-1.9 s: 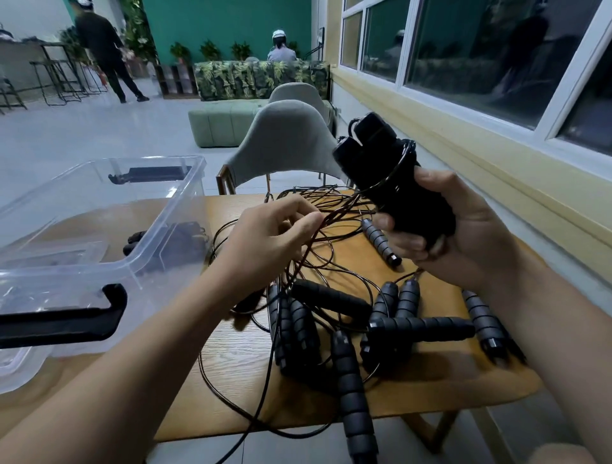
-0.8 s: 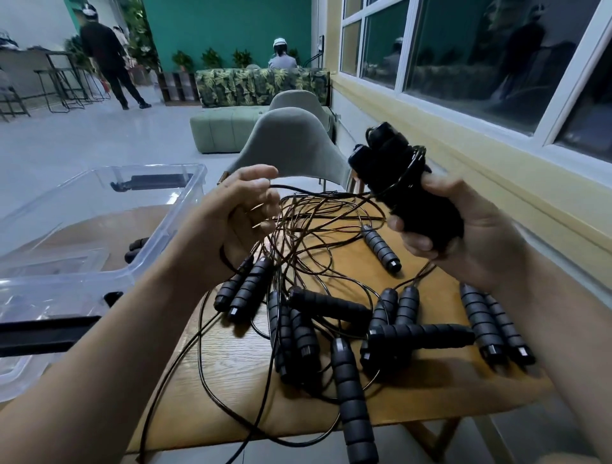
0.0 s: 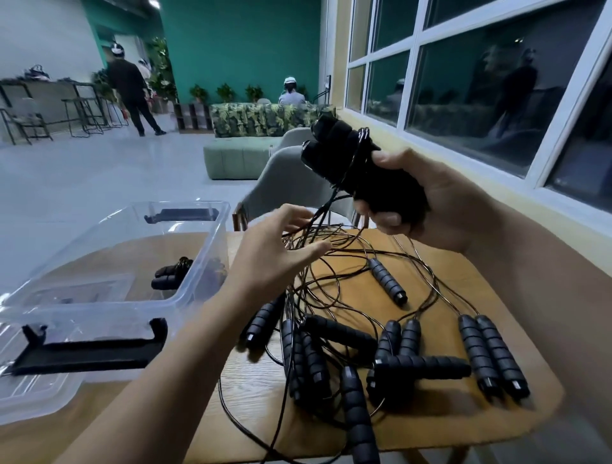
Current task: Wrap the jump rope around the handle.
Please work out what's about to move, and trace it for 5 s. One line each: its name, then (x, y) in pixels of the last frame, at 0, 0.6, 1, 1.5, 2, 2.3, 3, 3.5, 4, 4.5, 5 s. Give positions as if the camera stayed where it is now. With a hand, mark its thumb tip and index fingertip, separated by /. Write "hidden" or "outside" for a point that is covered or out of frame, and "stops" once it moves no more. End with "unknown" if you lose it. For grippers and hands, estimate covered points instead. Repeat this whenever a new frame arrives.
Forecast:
black jump rope with foam handles: (364, 172) (357, 180) (391, 171) (421, 150) (436, 142) (423, 145) (390, 170) (392, 219) (373, 275) (386, 317) (378, 251)
left hand: (329, 243)/(313, 218) (351, 208)/(348, 207) (330, 258)/(318, 264) (309, 261)/(300, 267) (289, 274)/(279, 281) (308, 266)/(292, 244) (367, 216)/(368, 223) (354, 273)/(354, 278) (348, 275)/(340, 278) (363, 263)/(352, 264) (334, 262)/(327, 279)
right hand: (374, 162)/(347, 178) (366, 169)/(338, 189) (404, 163)/(375, 171) (435, 140)/(408, 150) (452, 130)/(425, 141) (441, 134)/(408, 142) (406, 161)/(380, 176) (396, 222)/(398, 197) (372, 283)/(370, 249) (389, 314)/(372, 312) (403, 247)/(381, 272)

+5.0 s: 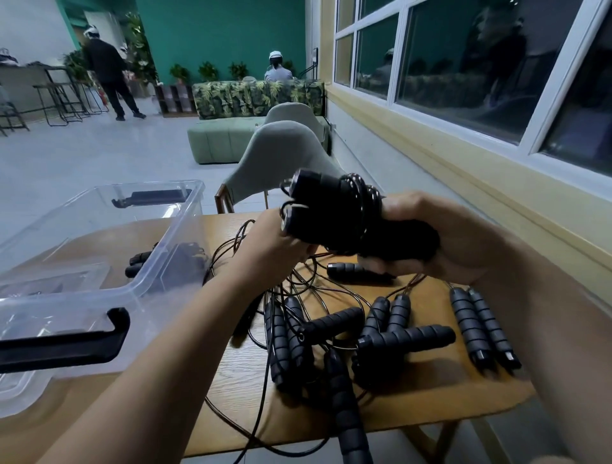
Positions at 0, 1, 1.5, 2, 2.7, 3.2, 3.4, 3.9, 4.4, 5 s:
black jump rope with foam handles: (356, 218) (394, 162) (359, 228) (373, 289) (362, 213) (343, 203) (351, 195) (370, 188) (389, 183) (431, 155)
left hand: (313, 236)/(306, 255) (340, 228)/(330, 250) (327, 227)/(304, 247) (356, 237)/(337, 249) (325, 218)/(309, 251) (325, 227)/(324, 245) (335, 219)/(332, 242) (339, 247)/(341, 236) (309, 230)/(298, 243) (255, 237)/(250, 256)
right hand: (383, 211)/(361, 243) (400, 165)/(403, 137) (356, 239)/(351, 204) (378, 280)/(373, 290) (379, 204)/(353, 207) (357, 196)/(337, 193) (367, 183)/(338, 200) (382, 178)/(354, 182) (402, 175)/(375, 177) (445, 151)/(414, 151)

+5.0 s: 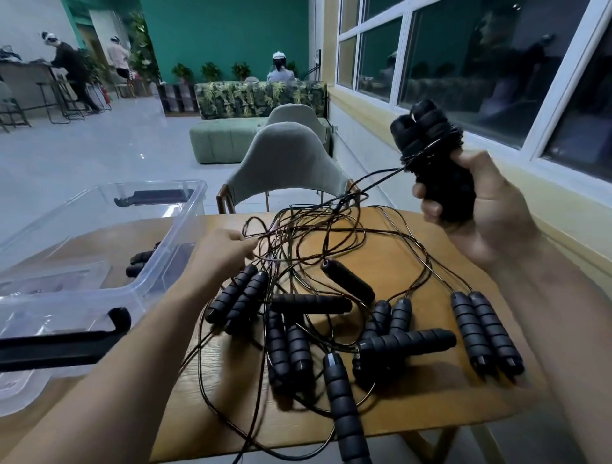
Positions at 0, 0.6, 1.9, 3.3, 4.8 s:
black jump rope with foam handles: (435, 160) (376, 185) (391, 179) (378, 178) (338, 218)
left hand: (257, 239)/(251, 257) (327, 226)/(306, 240) (236, 192)/(248, 208) (318, 241)/(318, 241) (320, 252)/(321, 241)
right hand: (449, 157)/(418, 156) (393, 178)/(363, 188) (406, 178)/(383, 186) (393, 176)/(361, 179) (336, 232)/(326, 216)

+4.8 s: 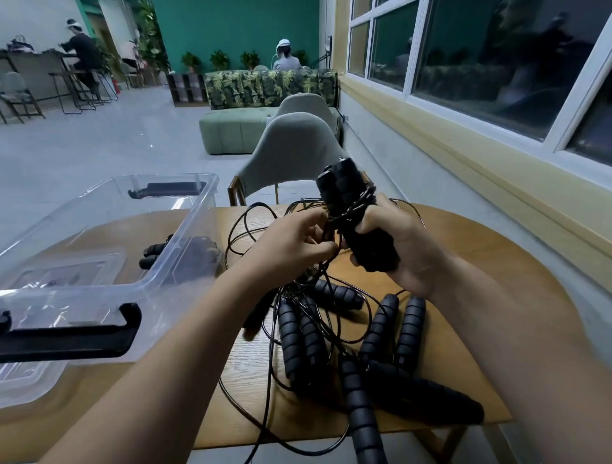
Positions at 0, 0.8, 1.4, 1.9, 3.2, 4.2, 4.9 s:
black jump rope with foam handles: (356, 212) (381, 185) (393, 166) (440, 161) (394, 137) (406, 141) (409, 144)
left hand: (336, 247)/(337, 235) (322, 237)/(293, 223) (315, 227)/(304, 263) (256, 230)/(253, 264) (324, 238)/(299, 235) (325, 276)/(315, 241) (306, 247)/(303, 235)
right hand: (355, 227)/(343, 210) (368, 193)/(349, 183) (380, 169)/(366, 163) (424, 164)/(416, 160) (379, 141)/(366, 135) (391, 142)/(382, 139) (396, 149)/(387, 147)

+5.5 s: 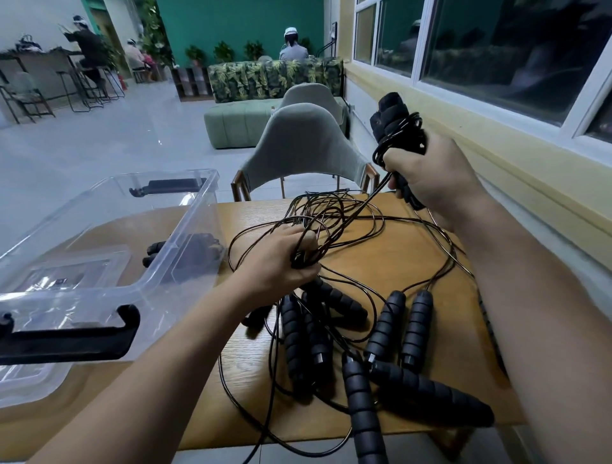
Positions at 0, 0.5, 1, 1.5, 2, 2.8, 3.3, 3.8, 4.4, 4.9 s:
black jump rope with foam handles: (402, 147) (415, 140) (420, 136) (428, 131) (414, 132) (388, 135) (374, 147) (359, 153) (363, 152) (371, 154)
left hand: (315, 267)/(305, 260) (315, 240)/(310, 248) (293, 217)/(291, 217) (296, 209)/(299, 222) (298, 228)/(285, 190) (304, 215)/(296, 219) (301, 213)/(300, 220) (276, 191)/(282, 208) (297, 216)/(282, 207) (307, 227)/(296, 222)
right hand: (388, 158)/(390, 150) (402, 150)/(403, 139) (407, 149)/(409, 138) (412, 142)/(410, 136) (401, 143)/(395, 140) (374, 148)/(368, 145) (361, 160)/(358, 152) (347, 171)/(342, 157) (352, 166)/(341, 152) (362, 165)/(347, 153)

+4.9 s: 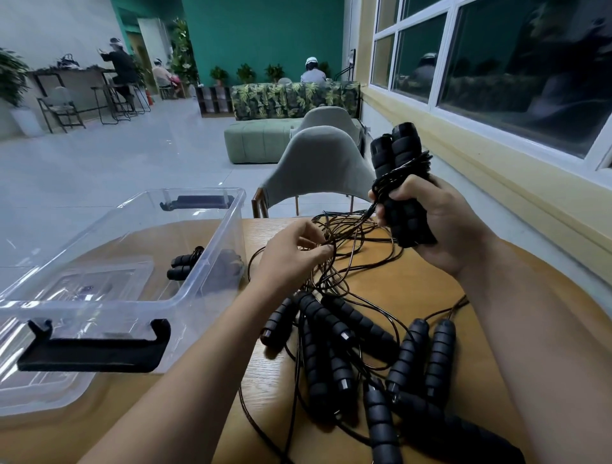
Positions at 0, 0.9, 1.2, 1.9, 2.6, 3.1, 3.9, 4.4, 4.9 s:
black jump rope with foam handles: (402, 183) (405, 184) (428, 172) (457, 160) (461, 159) (462, 158) (490, 157) (545, 171) (493, 198)
left hand: (332, 249)/(323, 244) (312, 264)/(322, 256) (314, 235)/(315, 255) (320, 252)/(312, 239) (331, 247)/(332, 243) (314, 235)/(320, 233) (329, 249)/(317, 275) (293, 246)/(271, 276) (320, 258)/(291, 231)
right hand: (392, 194)/(377, 181) (395, 193)/(382, 180) (416, 181)/(404, 169) (444, 168)/(432, 160) (447, 166)/(434, 156) (450, 163)/(436, 153) (476, 162)/(467, 149) (530, 177)/(521, 169) (478, 202)/(466, 191)

